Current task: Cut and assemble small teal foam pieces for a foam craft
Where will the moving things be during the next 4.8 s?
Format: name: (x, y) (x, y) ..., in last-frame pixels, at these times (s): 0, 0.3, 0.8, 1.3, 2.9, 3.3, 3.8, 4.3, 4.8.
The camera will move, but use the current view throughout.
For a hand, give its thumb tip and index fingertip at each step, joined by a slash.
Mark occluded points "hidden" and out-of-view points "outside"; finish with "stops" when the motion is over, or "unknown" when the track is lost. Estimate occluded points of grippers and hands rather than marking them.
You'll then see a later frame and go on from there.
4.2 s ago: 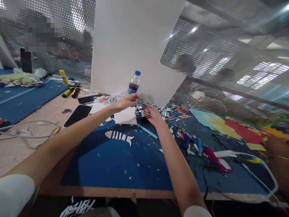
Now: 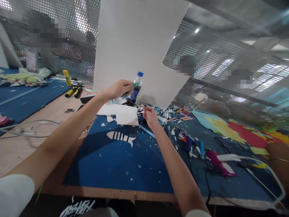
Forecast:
small teal foam piece: (136, 85) (135, 93) (132, 104) (131, 110) (121, 105) (119, 100) (117, 95) stops
light blue scissors: hidden (159, 119) (159, 119) (159, 119) (157, 117) (156, 114) (152, 101) (140, 115) (136, 113)
left hand: (135, 86)/(128, 92) (131, 95)/(125, 96) (130, 104)/(127, 104) (128, 110)/(125, 114) (119, 108)/(115, 112) (119, 102)/(113, 107) (120, 96)/(115, 102) (115, 93)/(113, 99) (118, 94)/(114, 100)
right hand: (142, 105)/(148, 113) (140, 108)/(146, 115) (140, 107)/(146, 114) (143, 102)/(145, 113) (155, 118)/(156, 115) (157, 116)/(158, 115) (150, 101)/(147, 109) (144, 109)/(142, 118) (138, 104)/(136, 120)

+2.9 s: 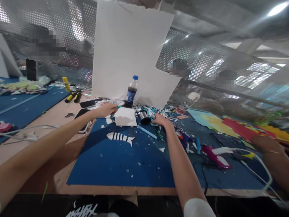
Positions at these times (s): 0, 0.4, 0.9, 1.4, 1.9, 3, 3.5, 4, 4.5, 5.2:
small teal foam piece: (119, 107) (117, 102) (115, 98) (113, 96) (115, 96) (116, 98) (116, 97) (118, 104) (121, 109) (125, 116)
light blue scissors: (154, 117) (153, 114) (148, 101) (138, 115) (134, 113) hidden (138, 111) (154, 113) (153, 116) (160, 119)
left hand: (117, 110)/(113, 113) (117, 104)/(112, 109) (118, 98)/(113, 104) (113, 96)/(112, 102) (116, 97)/(113, 102) (118, 99)/(114, 104) (117, 98)/(113, 104) (119, 105)/(114, 110) (122, 111)/(117, 115) (123, 116)/(123, 120)
right hand: (152, 118)/(153, 116) (154, 116)/(155, 115) (145, 102)/(144, 109) (140, 108)/(139, 118) (134, 105)/(133, 119) unknown

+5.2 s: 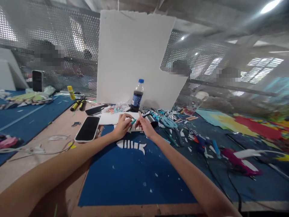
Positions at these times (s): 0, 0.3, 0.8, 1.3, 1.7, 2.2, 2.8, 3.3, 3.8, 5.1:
small teal foam piece: (133, 122) (135, 126) (133, 120) (129, 116) (133, 120) (138, 123) (150, 116) (162, 108) (168, 105) (119, 118)
small white foam sheet: (118, 119) (118, 119) (118, 119) (118, 119) (118, 119) (118, 119) (129, 116) (161, 108) (161, 114) (151, 113)
thin silvery blade: (140, 115) (137, 122) (149, 120) (152, 121) (151, 120) (151, 118) (161, 128) (160, 129) (160, 130) (158, 127)
left hand: (131, 121)/(132, 126) (133, 125)/(134, 128) (130, 120)/(131, 124) (128, 117)/(127, 123) (131, 120)/(131, 124) (135, 125)/(135, 119) (125, 117)/(131, 113) (157, 108)/(160, 105) (164, 106)/(160, 106) (119, 120)/(115, 121)
right hand: (140, 115)/(137, 126) (136, 118)/(138, 127) (145, 116)/(145, 126) (155, 114)/(151, 123) (142, 119)/(145, 110) (150, 114)/(148, 123) (157, 120)/(161, 130) (156, 121)/(160, 131) (156, 122)/(160, 131) (159, 120)/(162, 130)

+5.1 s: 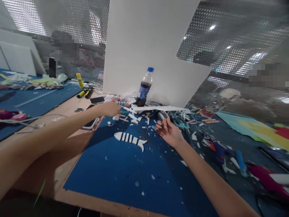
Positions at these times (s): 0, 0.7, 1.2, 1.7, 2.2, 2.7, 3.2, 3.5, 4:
small teal foam piece: (122, 110) hidden hidden (131, 116) (131, 115) (130, 113) (133, 116) stops
thin silvery blade: (164, 124) (163, 124) (163, 124) (162, 125) (152, 119) (142, 114) (137, 116) stops
left hand: (122, 112)/(118, 112) (131, 115)/(128, 113) (128, 115)/(128, 116) (125, 115)/(128, 118) (129, 107)/(129, 108) (132, 112)/(128, 118) (134, 116)/(132, 122) stops
right hand: (167, 116)/(168, 128) (164, 117)/(166, 128) (163, 117)/(166, 128) (162, 118)/(161, 129) (167, 116)/(163, 127) (141, 113)/(141, 124) (138, 118)/(139, 127) (136, 119)/(138, 127) (136, 119)/(137, 127)

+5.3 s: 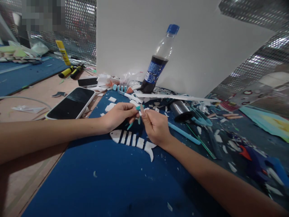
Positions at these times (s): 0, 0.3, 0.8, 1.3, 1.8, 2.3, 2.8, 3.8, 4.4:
small teal foam piece: (138, 109) (141, 108) (138, 107) (138, 105) (143, 113) (135, 100) stops
thin silvery blade: (142, 109) (143, 109) (144, 107) (148, 105) (151, 103) (146, 104) stops
left hand: (139, 109)/(137, 117) (139, 111)/(138, 117) (141, 106)/(133, 115) (141, 103)/(132, 114) (143, 112)/(136, 119) (136, 102)/(134, 111) stops
right hand: (143, 113)/(141, 123) (140, 113)/(142, 122) (144, 110)/(146, 122) (141, 103)/(141, 114) (148, 100)/(149, 114) (146, 104)/(145, 118) stops

